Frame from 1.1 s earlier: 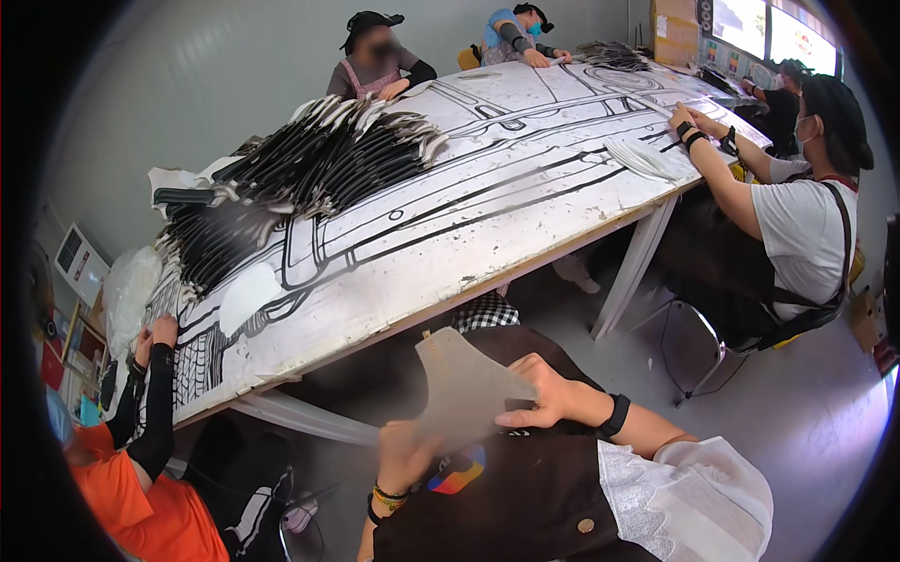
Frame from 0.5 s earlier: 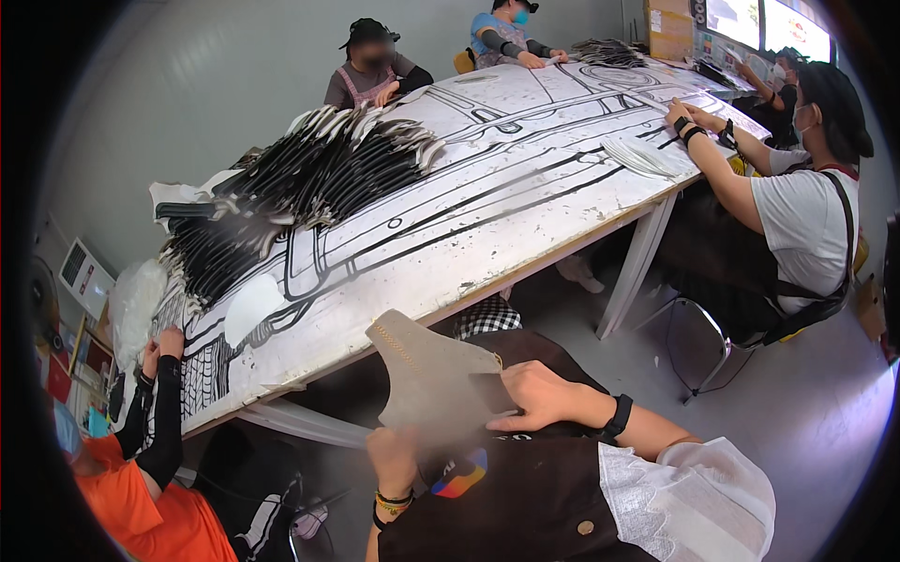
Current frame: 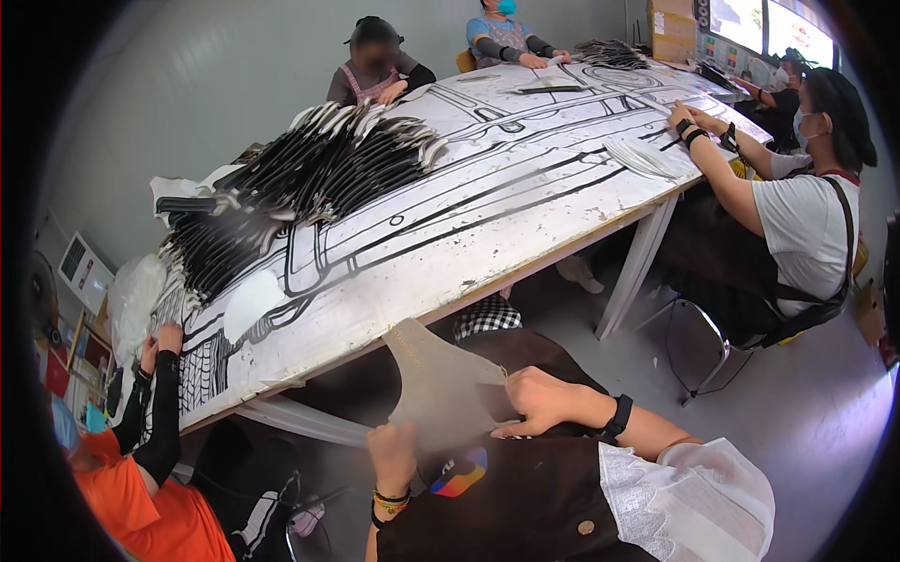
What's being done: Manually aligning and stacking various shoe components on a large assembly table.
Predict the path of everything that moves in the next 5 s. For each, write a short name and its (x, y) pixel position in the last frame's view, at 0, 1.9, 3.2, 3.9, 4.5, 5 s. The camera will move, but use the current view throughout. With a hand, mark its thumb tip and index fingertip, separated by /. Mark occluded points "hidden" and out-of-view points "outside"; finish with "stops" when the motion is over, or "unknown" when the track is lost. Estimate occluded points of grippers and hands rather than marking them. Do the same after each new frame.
grey shoe upper with black collar and white heel insert: (447, 385) (464, 350) (484, 294) (471, 311) stops
left hand: (416, 430)/(413, 436) (446, 399)/(437, 378) (497, 361)/(508, 341) (482, 352)/(490, 348) (451, 359)/(457, 356) (440, 375)/(428, 358)
right hand: (501, 437)/(517, 410) (496, 420)/(480, 387) (532, 322)/(507, 315) (495, 355)/(485, 358) (518, 334)/(512, 339) (554, 328)/(529, 333)

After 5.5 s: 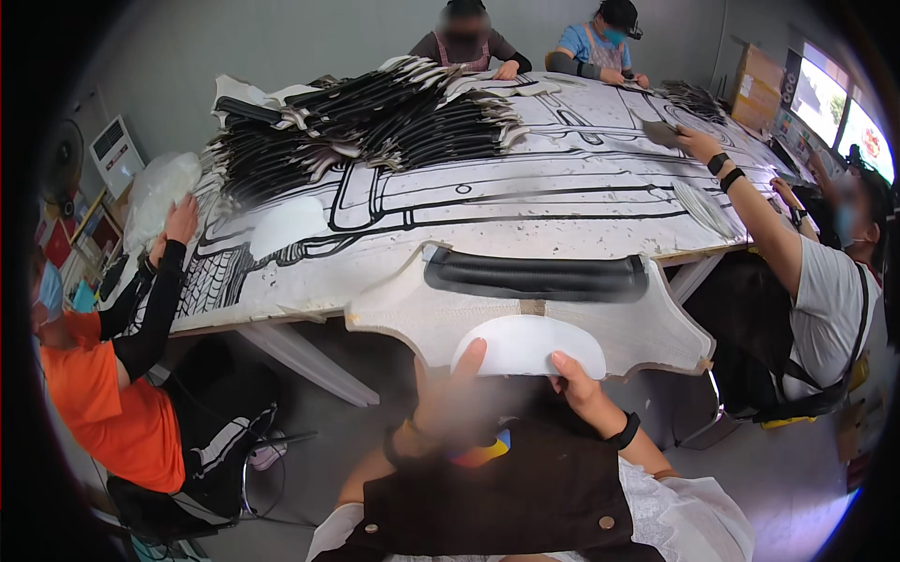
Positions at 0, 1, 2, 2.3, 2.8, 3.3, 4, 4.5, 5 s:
grey shoe upper with black collar and white heel insert: (530, 308) (534, 319) (517, 332) (528, 323) (544, 324) (553, 327) (565, 328) (538, 327) (505, 310)
left hand: (479, 347)/(478, 338) (480, 379)/(480, 352) (462, 375)/(468, 358) (471, 361)/(460, 343) (490, 367)/(485, 340) (505, 382)/(502, 345) (518, 383)/(515, 349) (487, 376)/(477, 348) (446, 365)/(464, 360)
right hand: (554, 356)/(540, 359) (550, 365)/(537, 373) (536, 375)/(529, 390) (533, 371)/(532, 390) (546, 371)/(539, 379) (563, 370)/(553, 366) (583, 366)/(571, 366) (563, 364)/(553, 366) (578, 347)/(562, 357)

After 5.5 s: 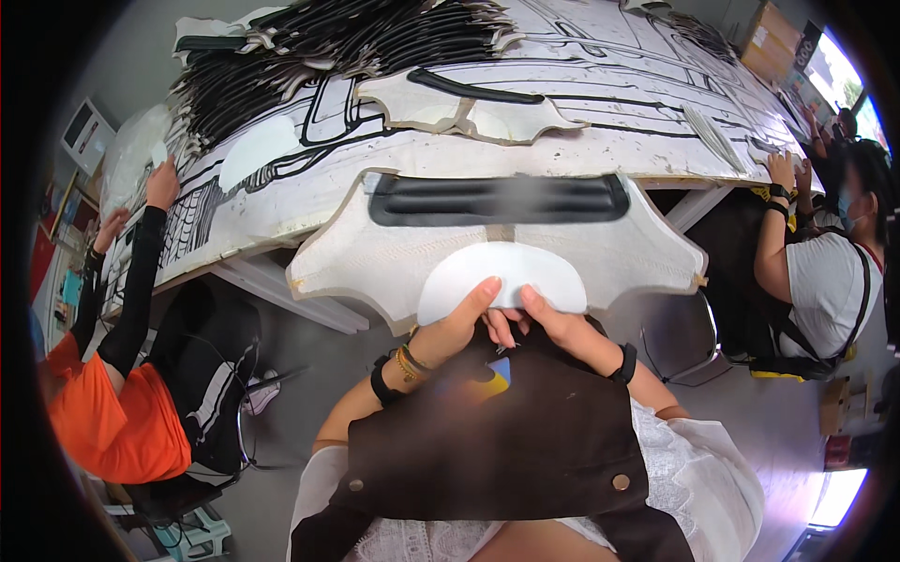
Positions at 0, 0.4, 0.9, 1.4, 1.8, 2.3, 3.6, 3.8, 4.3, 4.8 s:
grey shoe upper with black collar and white heel insert: (499, 236) (517, 229) (512, 241) (493, 252) (484, 271) (471, 255) (508, 247) (450, 251) (439, 274) (467, 257)
left hand: (495, 278)/(513, 287) (462, 260)/(480, 269) (470, 282)/(480, 286) (441, 291)/(469, 303) (450, 288)/(472, 313) (464, 311)/(465, 311) (456, 291)/(454, 300) (428, 286)/(441, 297) (426, 288)/(441, 298) (410, 302)/(432, 299)
right hand: (519, 286)/(511, 307) (538, 276)/(517, 287) (556, 264)/(515, 278) (543, 277)/(520, 314) (538, 279)/(529, 315) (502, 303)/(497, 318) (515, 267)/(520, 296) (505, 281)/(509, 308) (514, 282)/(518, 317) (519, 285)/(513, 278)

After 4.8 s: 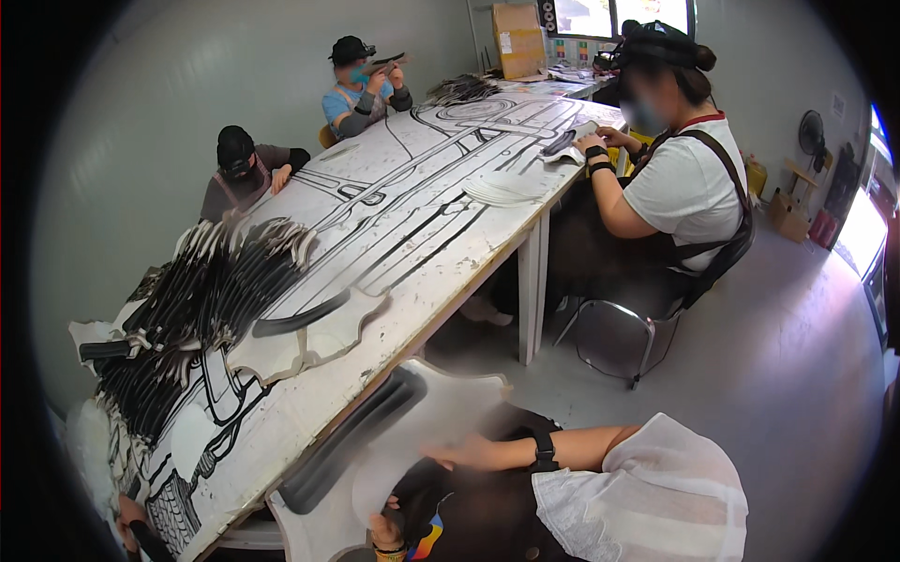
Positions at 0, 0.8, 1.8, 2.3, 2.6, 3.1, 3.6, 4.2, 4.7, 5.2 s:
grey shoe upper with black collar and white heel insert: (377, 452) (386, 436) (383, 440) (375, 459) (350, 462) (370, 482) (363, 480) (361, 466) (362, 468) (351, 461)
left hand: (366, 506)/(382, 493) (358, 497)/(373, 484) (380, 487)/(364, 481) (412, 489)/(412, 480) (373, 486)/(382, 480) (395, 487)/(408, 489) (415, 482)/(422, 484) (410, 483)/(414, 488) (369, 480)/(383, 480) (353, 476)/(373, 481)
right hand: (421, 451)/(419, 444) (419, 459)/(443, 471) (416, 438)/(432, 466) (420, 482)/(448, 496) (423, 469)/(428, 480) (417, 475)/(436, 491) (417, 476)/(442, 494) (422, 485)/(442, 495) (413, 458)/(426, 465) (420, 482)/(418, 472)

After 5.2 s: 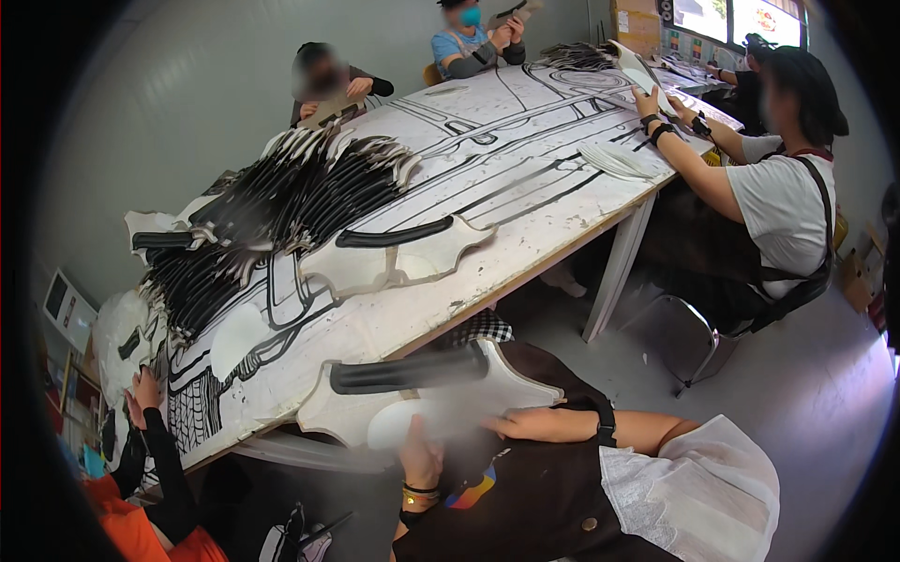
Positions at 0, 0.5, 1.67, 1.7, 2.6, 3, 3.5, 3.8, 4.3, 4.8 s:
grey shoe upper with black collar and white heel insert: (415, 396) (428, 383) (462, 381) (457, 386) (410, 341) (283, 190) (220, 173) (198, 212) (165, 230) (165, 230)
grey shoe upper with black collar: (395, 254) (395, 254) (395, 254) (395, 254) (395, 254) (395, 254) (395, 254) (395, 254) (395, 254) (399, 291)
left hand: (408, 412)/(426, 421) (383, 422)/(415, 423) (420, 432)/(424, 432) (424, 437)/(424, 439) (367, 338)/(357, 325) (208, 202)/(220, 212) (188, 185)/(200, 187) (199, 207)/(205, 211) (301, 247)/(294, 265) (310, 309)/(300, 302)
right hand: (490, 434)/(483, 423) (495, 386)/(498, 398) (487, 401)/(485, 415) (484, 405)/(483, 420) (434, 329)/(416, 308) (492, 216)/(485, 261) (479, 237)/(482, 269) (477, 240)/(479, 272) (500, 226)/(494, 236) (515, 241)/(502, 237)

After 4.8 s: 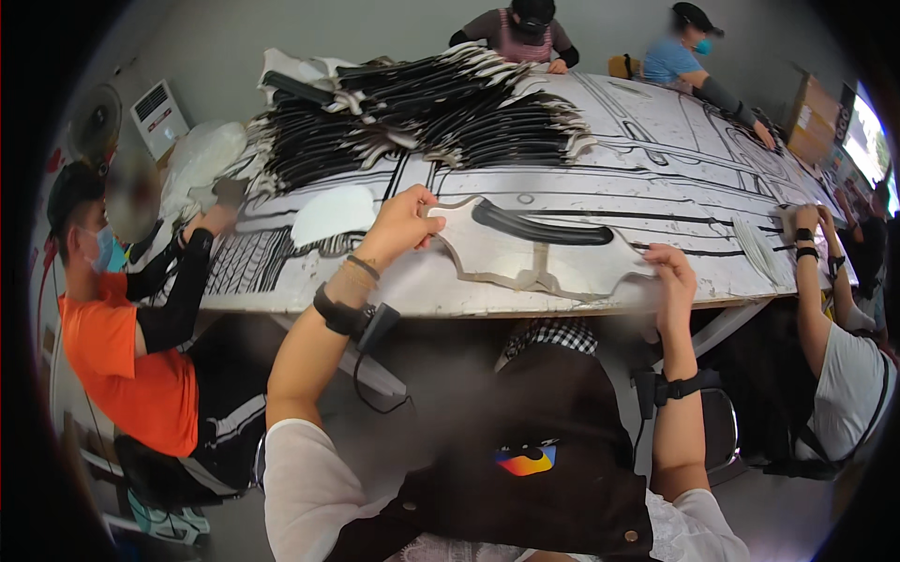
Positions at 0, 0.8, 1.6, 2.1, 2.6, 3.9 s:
grey shoe upper with black collar: (540, 253) (558, 279) (556, 279) (549, 261) stops
left hand: (442, 222)/(433, 211) (340, 230)/(314, 215) (334, 224)/(307, 213) (333, 223)/(308, 211) (330, 222)/(308, 210) (313, 210)/(302, 209)
right hand: (657, 268)/(649, 258) (643, 337)/(650, 320) (610, 311)/(634, 272) (597, 302)/(615, 259) (615, 305)/(616, 262) (620, 295)/(629, 267)

